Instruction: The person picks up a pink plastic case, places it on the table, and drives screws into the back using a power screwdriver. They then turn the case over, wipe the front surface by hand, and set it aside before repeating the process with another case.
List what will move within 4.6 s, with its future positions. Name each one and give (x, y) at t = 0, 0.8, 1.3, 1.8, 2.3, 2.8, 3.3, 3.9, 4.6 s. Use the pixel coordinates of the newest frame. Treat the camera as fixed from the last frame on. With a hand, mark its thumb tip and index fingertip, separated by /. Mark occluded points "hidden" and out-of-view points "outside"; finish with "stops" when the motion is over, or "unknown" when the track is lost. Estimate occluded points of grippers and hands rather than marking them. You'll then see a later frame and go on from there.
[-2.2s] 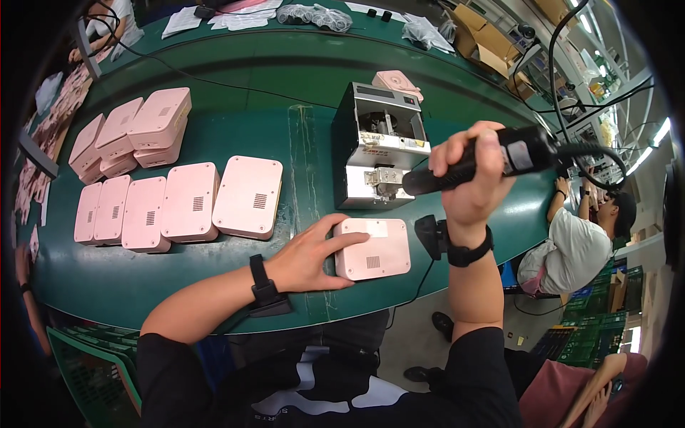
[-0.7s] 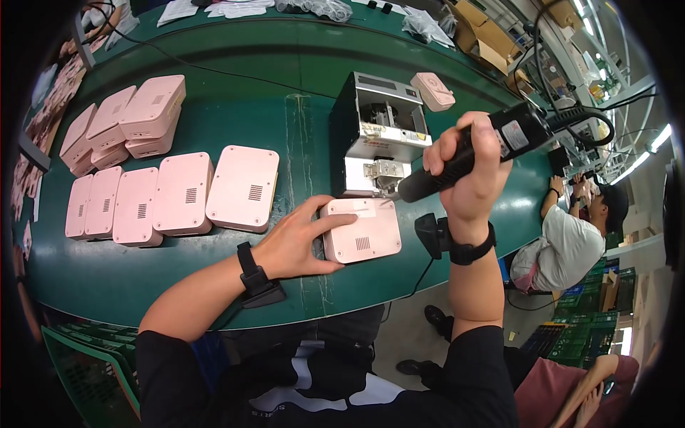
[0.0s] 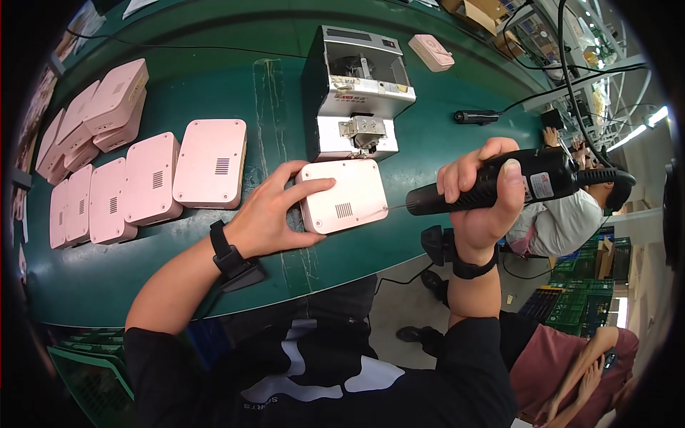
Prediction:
black power screwdriver: (492, 183) (483, 166) (480, 165) (466, 204) (464, 181) (469, 135) (413, 227) (492, 243) (506, 202)
pink plastic case: (342, 196) (335, 194) (329, 192) (330, 197) (329, 195) (328, 195) (323, 198) (321, 224) (209, 56)
left hand: (315, 236)/(333, 183) (316, 235)/(332, 183) (317, 231)/(334, 180) (318, 234)/(334, 183) (317, 234)/(334, 183) (319, 233)/(334, 184) (321, 234)/(335, 183) (318, 248)/(327, 193) (193, 71)/(205, 85)
right hand: (517, 162)/(485, 151) (503, 143)/(478, 133) (511, 128)/(469, 121) (497, 196)/(456, 173) (496, 165)/(460, 147) (499, 100)/(458, 96) (426, 248)/(398, 184) (562, 260)/(511, 193) (538, 184)/(519, 174)

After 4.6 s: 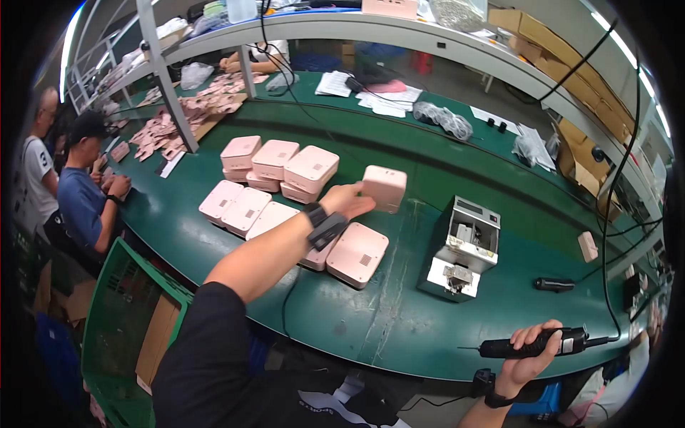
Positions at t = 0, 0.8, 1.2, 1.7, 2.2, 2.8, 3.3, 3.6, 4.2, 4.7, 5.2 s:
black power screwdriver: (532, 345) (522, 331) (516, 335) (515, 339) (517, 339) (521, 349) (518, 314) (524, 266) (510, 292) (497, 291) (514, 292)
pink plastic case: (383, 188) (413, 193) (410, 209) (407, 176) (405, 180) (428, 170) stops
pink plastic case: (358, 255) (358, 255) (358, 255) (358, 255) (358, 255) (358, 249) (395, 320) (416, 317) stops
left hand: (365, 185)/(367, 197) (390, 193)/(358, 172) (404, 211)/(387, 196) (387, 197)/(397, 171) (398, 203)/(400, 178) (367, 279)/(359, 237) (365, 339)/(395, 308) (390, 343)/(413, 302) stops
right hand: (561, 332)/(549, 324) (542, 316)/(531, 315) (535, 321)/(525, 321) (535, 326)/(525, 326) (534, 325)/(526, 324) (538, 339)/(533, 334) (519, 295)/(523, 289) (526, 240)/(524, 240) (508, 275)/(506, 271) (494, 275)/(494, 278) (514, 271)/(512, 272)

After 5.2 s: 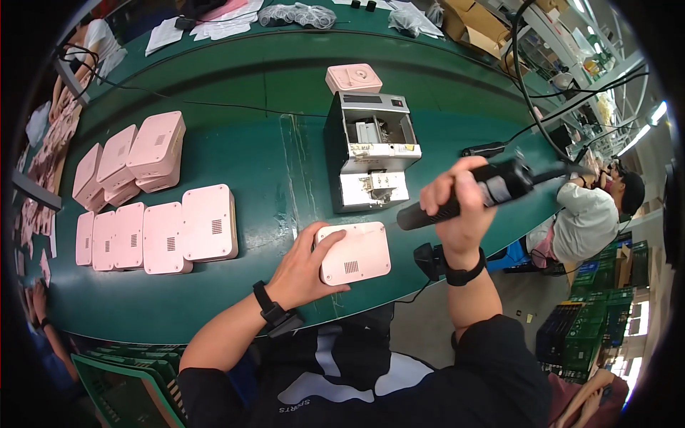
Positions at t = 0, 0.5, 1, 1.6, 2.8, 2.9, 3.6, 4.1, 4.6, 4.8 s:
black power screwdriver: (467, 195) (462, 167) (452, 200) (441, 196) (432, 197) (430, 200) (438, 198) (461, 192) (451, 236) (448, 237)
pink plastic case: (352, 253) (357, 251) (362, 249) (361, 248) (377, 241) (377, 241) (370, 245) (339, 238) stops
right hand: (459, 170)/(454, 169) (454, 137)/(447, 131) (449, 185)/(437, 170) (432, 182)/(426, 174) (435, 186)/(421, 169) (431, 188)/(419, 172) (426, 180)/(420, 169) (461, 168)/(451, 161) (447, 225)/(443, 213) (443, 226)/(440, 215)

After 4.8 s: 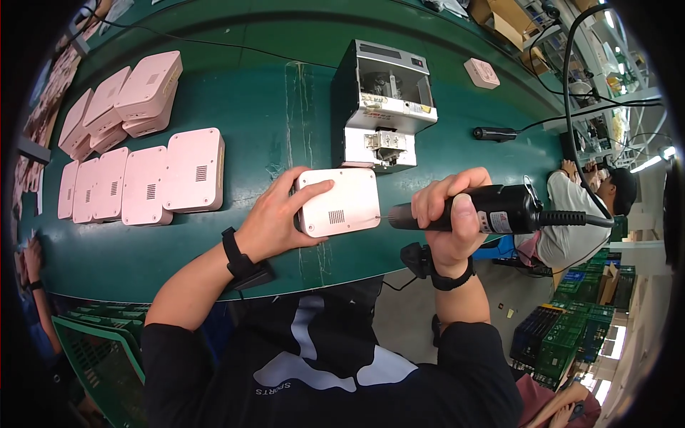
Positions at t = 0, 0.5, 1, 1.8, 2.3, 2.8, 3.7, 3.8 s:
black power screwdriver: (463, 212) (483, 141) (452, 230) (492, 161) (421, 249) (387, 239) (491, 218) (492, 218)
pink plastic case: (338, 201) (338, 204) (327, 202) (331, 203) (319, 206) (317, 207) (274, 83) (316, 39)
left hand: (319, 236)/(331, 184) (320, 236)/(332, 183) (320, 236)/(331, 183) (320, 236)/(333, 184) (322, 235)/(334, 184) (322, 236)/(335, 184) (265, 135)/(283, 133) (263, 123)/(280, 120)
right hand: (460, 198)/(456, 186) (493, 114)/(485, 104) (448, 232)/(439, 192) (499, 135)/(486, 122) (430, 265)/(420, 205) (345, 264)/(364, 210) (523, 211)/(500, 190) (524, 211)/(501, 190)

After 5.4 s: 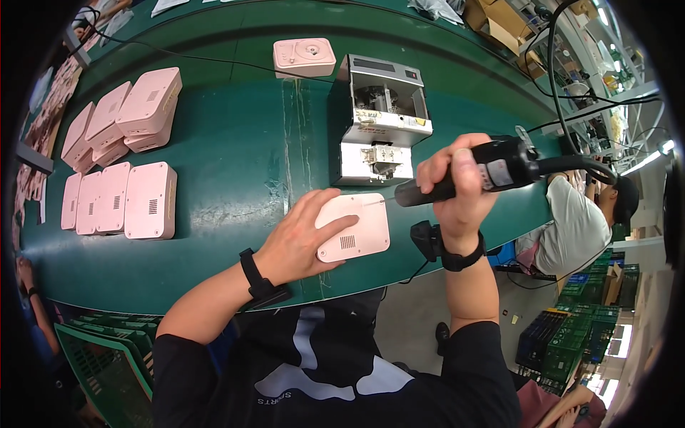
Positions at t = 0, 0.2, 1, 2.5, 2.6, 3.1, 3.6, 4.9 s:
black power screwdriver: (468, 175) (463, 178) (471, 160) (472, 181) (462, 182) (433, 185) (476, 155) (494, 182)
pink plastic case: (352, 227) (352, 227) (351, 226) (376, 218) (375, 218) (375, 221) (358, 220) (356, 217)
right hand: (462, 152)/(457, 150) (456, 156)/(450, 155) (474, 128)/(461, 120) (488, 158)/(467, 141) (478, 168)/(458, 146) (420, 174)/(420, 155) (489, 130)/(475, 120) (507, 157)/(491, 146)

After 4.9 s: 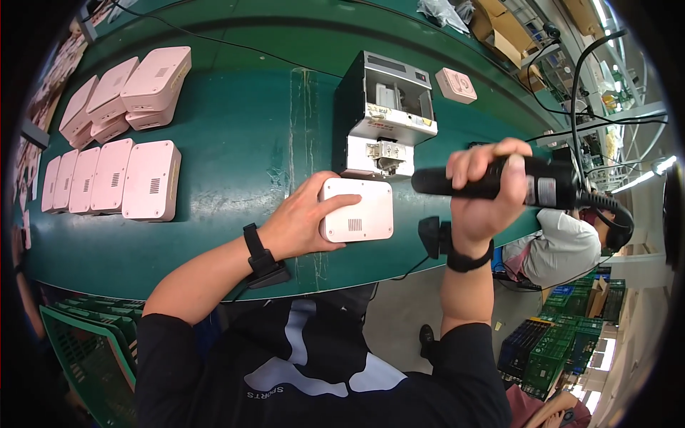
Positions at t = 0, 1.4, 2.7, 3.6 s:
black power screwdriver: (496, 182) (485, 165) (411, 243) (467, 218)
pink plastic case: (356, 210) (355, 209) (353, 210) (243, 80)
left hand: (337, 242)/(358, 199) (340, 242)/(359, 201) (344, 236)/(358, 198) (267, 136)/(268, 128)
right hand: (509, 159)/(494, 148) (496, 141)/(480, 129) (395, 244)/(398, 209) (472, 198)/(471, 194)

